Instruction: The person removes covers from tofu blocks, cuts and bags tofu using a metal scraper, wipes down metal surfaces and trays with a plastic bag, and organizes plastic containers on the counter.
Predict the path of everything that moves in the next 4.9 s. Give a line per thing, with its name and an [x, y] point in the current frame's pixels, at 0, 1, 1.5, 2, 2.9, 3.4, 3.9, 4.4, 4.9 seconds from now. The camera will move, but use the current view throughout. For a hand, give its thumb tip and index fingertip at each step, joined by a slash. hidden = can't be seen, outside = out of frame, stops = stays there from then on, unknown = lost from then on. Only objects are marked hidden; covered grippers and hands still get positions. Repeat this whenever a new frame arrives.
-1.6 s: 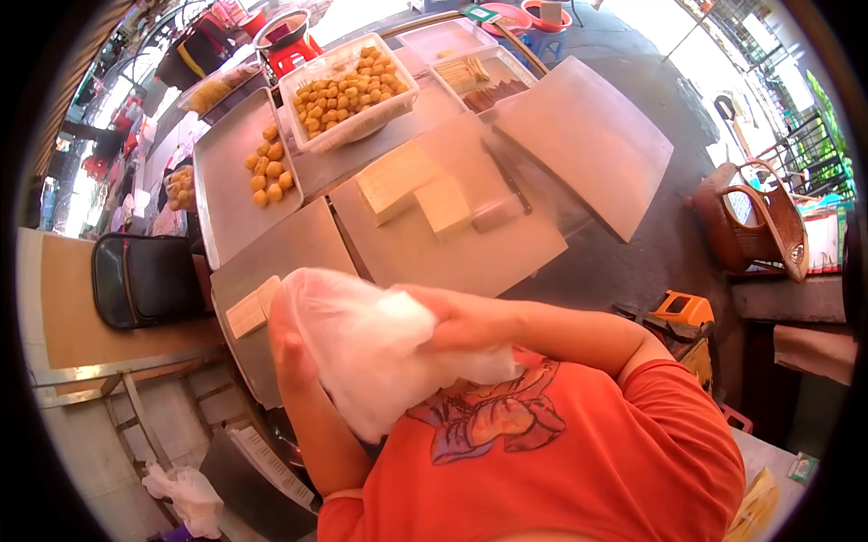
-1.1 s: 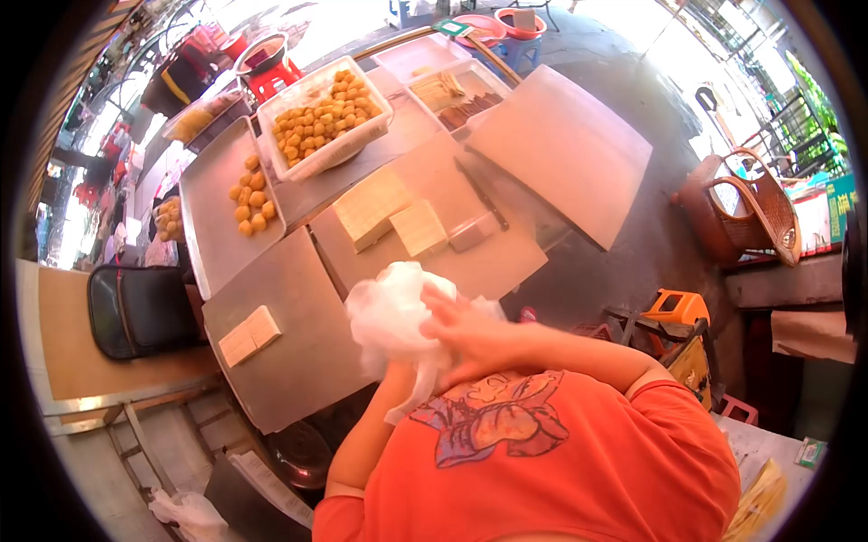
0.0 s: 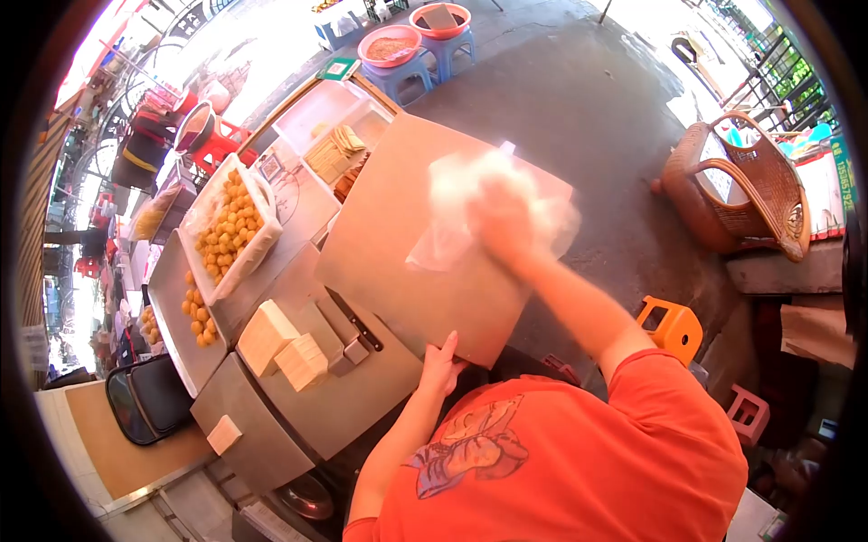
crumpled white cloth: [488, 206] [345, 248] [438, 206] [506, 196] [474, 196] [449, 372] [449, 414] [444, 419] [462, 404]
square metal sheet: [434, 237] [436, 229] [426, 240] [447, 239] [455, 257] [455, 257] [457, 255] [493, 294] [720, 343]
left hand: [455, 334]/[452, 324] [466, 343]/[461, 334] [462, 347]/[467, 343] [454, 343]/[471, 344] [403, 357]/[445, 349] [448, 391]/[453, 377] [405, 439]/[416, 433] [406, 450]/[412, 442] [427, 428]/[433, 422]
right hand: [475, 222]/[472, 204] [321, 289]/[313, 284] [436, 188]/[429, 188] [537, 197]/[530, 185] [468, 198]/[461, 189] [465, 430]/[447, 411] [521, 292]/[512, 289] [557, 302]/[549, 283] [731, 375]/[729, 364]

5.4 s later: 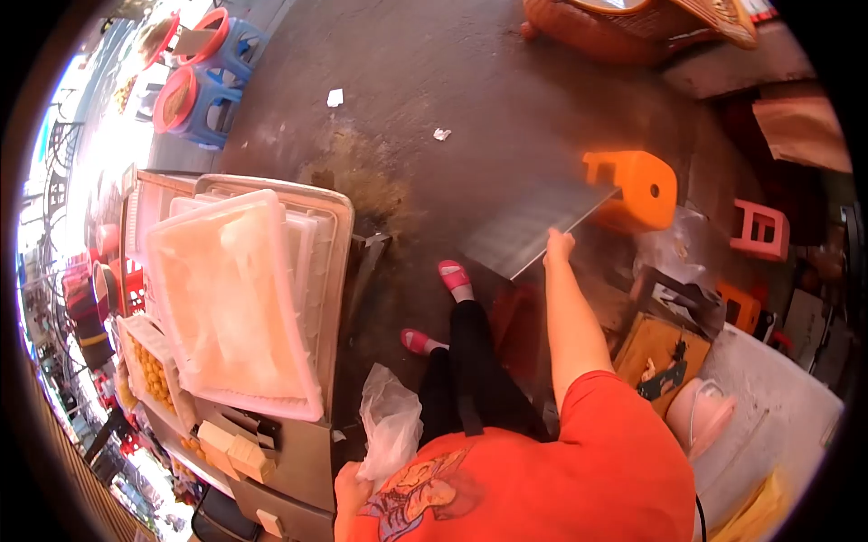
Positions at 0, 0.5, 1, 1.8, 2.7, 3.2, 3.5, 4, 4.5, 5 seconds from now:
crumpled white cloth: [388, 423] [407, 416] [405, 414] [338, 491] [303, 493] stops
square metal sheet: [540, 228] [536, 244] [521, 248] hidden hidden [507, 272] stops
cloth-lined plastic tray: [231, 305] [231, 305] [231, 305] [231, 305] [231, 305] [231, 305] [255, 274] [252, 275] [209, 236] [250, 260]
slotted white plastic tray: [301, 264] [301, 264] [301, 264] [301, 264] [301, 264] [301, 264] [301, 264] [244, 342] [167, 461] [182, 520]
left hand: [368, 477]/[370, 467] [391, 461]/[391, 452] [392, 466]/[390, 455] [311, 536]/[298, 529] [289, 529]/[270, 529] [284, 541]/[279, 537] [280, 474]/[275, 457] [266, 381]/[268, 376] [228, 494]/[222, 488] outside
right hand: [549, 227]/[554, 231] [548, 272]/[556, 275] [534, 240]/[548, 233] outside/[298, 527] [268, 456]/[243, 443] [210, 400]/[188, 391] [229, 287]/[229, 251] [289, 348]/[289, 325] [233, 355]/[224, 319] [272, 334]/[268, 317]

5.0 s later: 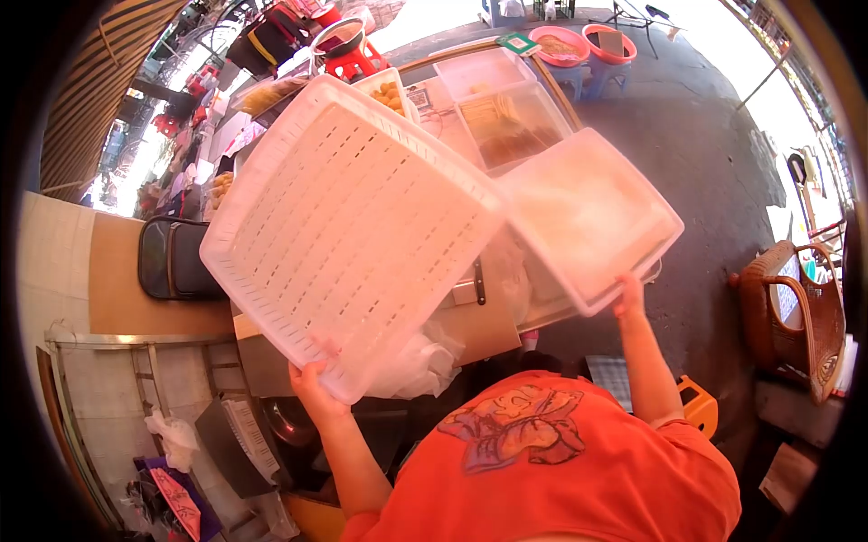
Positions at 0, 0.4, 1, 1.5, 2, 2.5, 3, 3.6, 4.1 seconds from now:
cloth-lined plastic tray: [590, 217] [591, 293] hidden hidden hidden hidden hidden hidden hidden
slotted white plastic tray: [350, 233] [517, 210] [572, 221] [566, 228] [568, 223] [424, 376] stops
large sheer white cloth: hidden hidden hidden hidden hidden outside outside outside [330, 432]
left hand: [320, 366]/[304, 336] [446, 305]/[436, 285] [554, 308]/[543, 307] [549, 299]/[541, 281] [424, 337]/[420, 327] [266, 511]/[264, 507] outside [278, 523]/[278, 526] outside
right hand: [617, 275]/[615, 264] [626, 271]/[625, 267] [629, 266]/[661, 251] [624, 273]/[624, 268] [653, 229]/[671, 218] [433, 259]/[433, 238] [312, 370]/[307, 359] [280, 489]/[263, 469] [318, 414]/[320, 400]

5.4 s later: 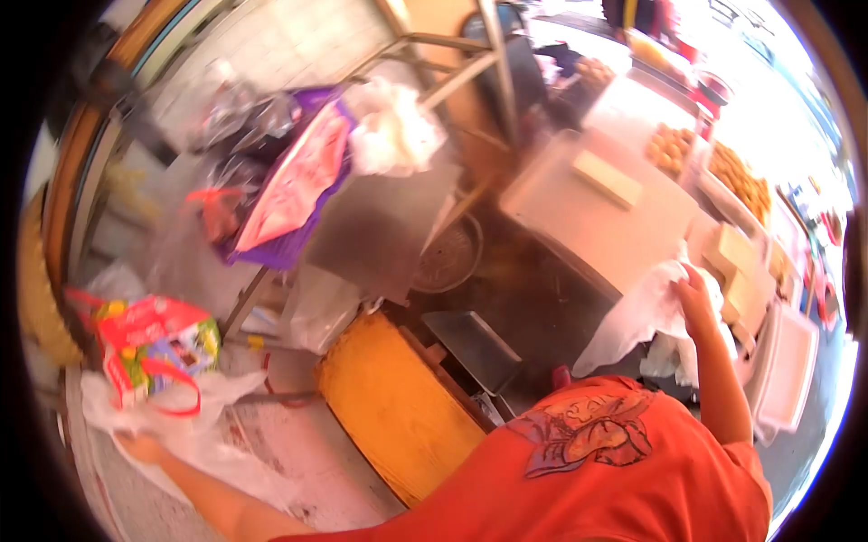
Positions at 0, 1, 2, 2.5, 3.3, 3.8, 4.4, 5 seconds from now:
large sheer white cloth: [648, 312] [622, 299] [713, 307] [761, 311] [820, 318] [819, 349] [846, 321] [784, 374]
thin white cloth: [190, 434] [175, 409] [246, 418] [246, 418] hidden hidden hidden hidden
left hand: [128, 427]/[119, 426] [100, 376]/[100, 378] unknown
right hand: [677, 281]/[674, 264] [678, 263]/[673, 249] unknown

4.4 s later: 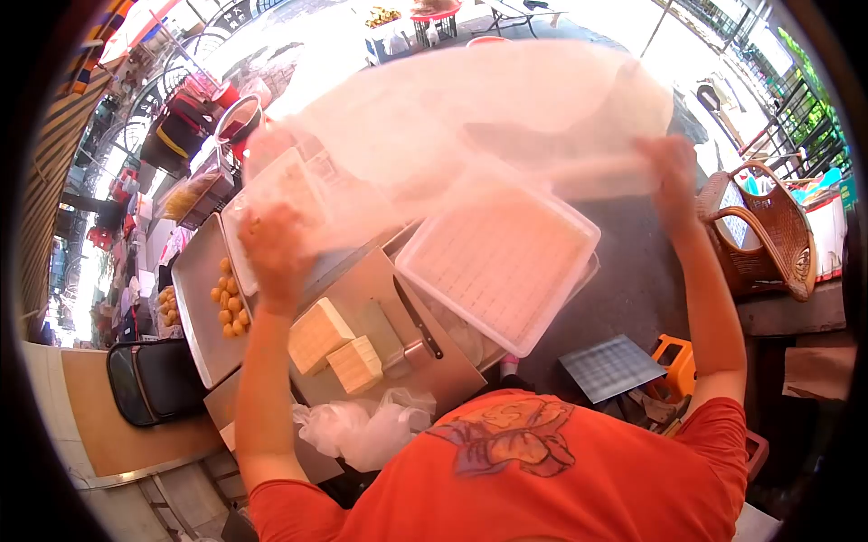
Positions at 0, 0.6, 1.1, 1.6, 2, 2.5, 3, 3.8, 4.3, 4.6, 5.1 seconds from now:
large sheer white cloth: [468, 129] [507, 250] [494, 264] stops
large tofu block: [317, 335] [317, 335] [317, 335] [317, 335] [326, 331] [317, 332] [354, 268] [450, 243] stops
small square tofu block: [355, 364] [355, 364] [355, 364] [355, 364] [355, 364] [355, 364] [355, 364] [355, 364] [355, 364] [355, 364] [337, 375]
left hand: [299, 235]/[298, 226] [429, 370]/[428, 365] [502, 323]/[489, 308] [419, 329]/[397, 315] [287, 342]/[288, 347] [292, 340]/[281, 334] [343, 281]/[307, 267] [448, 260]/[417, 261] [384, 323]/[364, 316] [363, 392]/[368, 386] [345, 400]/[341, 378]
right hand: [658, 161]/[642, 142] [637, 287]/[630, 274] [589, 287]/[584, 271] [511, 278]/[506, 266] [332, 324]/[338, 303] [317, 312]/[323, 310] [385, 232]/[376, 240] [458, 215]/[460, 208] [409, 244]/[408, 228] [329, 348]/[329, 328] [341, 379]/[316, 350]

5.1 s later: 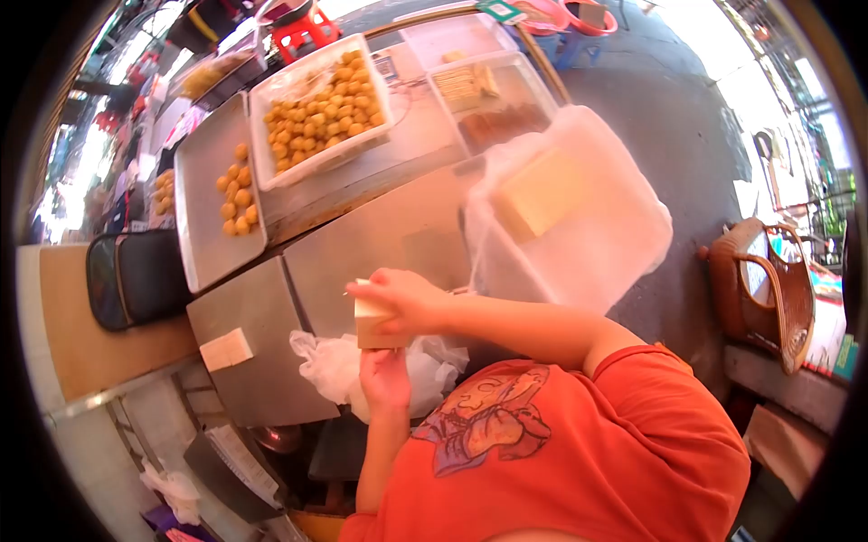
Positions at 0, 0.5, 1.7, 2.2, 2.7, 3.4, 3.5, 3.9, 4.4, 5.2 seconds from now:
crumpled white cloth: [355, 373] [355, 373] [355, 373] [372, 379] [372, 381] [337, 382] stops
small square tofu block: [381, 317] [592, 245] [560, 238] stops
metal scraper: [428, 285] [428, 285] [428, 285] [428, 285] [428, 285] [428, 285] [428, 285] [393, 249] [255, 344] [281, 343]
left hand: [384, 350]/[380, 319] [566, 321]/[566, 302] [342, 335]/[331, 323] [380, 372]/[358, 356] [379, 367]/[352, 349] [204, 367]/[192, 372] [206, 363]/[195, 369] [213, 351]/[210, 352] [211, 352]/[210, 352] [213, 351]/[214, 336]
right hand: [387, 323]/[360, 281] [604, 234]/[593, 215] [490, 280]/[481, 261] [454, 317]/[457, 325] [441, 299]/[434, 312] [423, 288]/[429, 295] [427, 282]/[429, 288] [413, 271]/[415, 264] [259, 338]/[261, 332] [290, 342]/[284, 329]

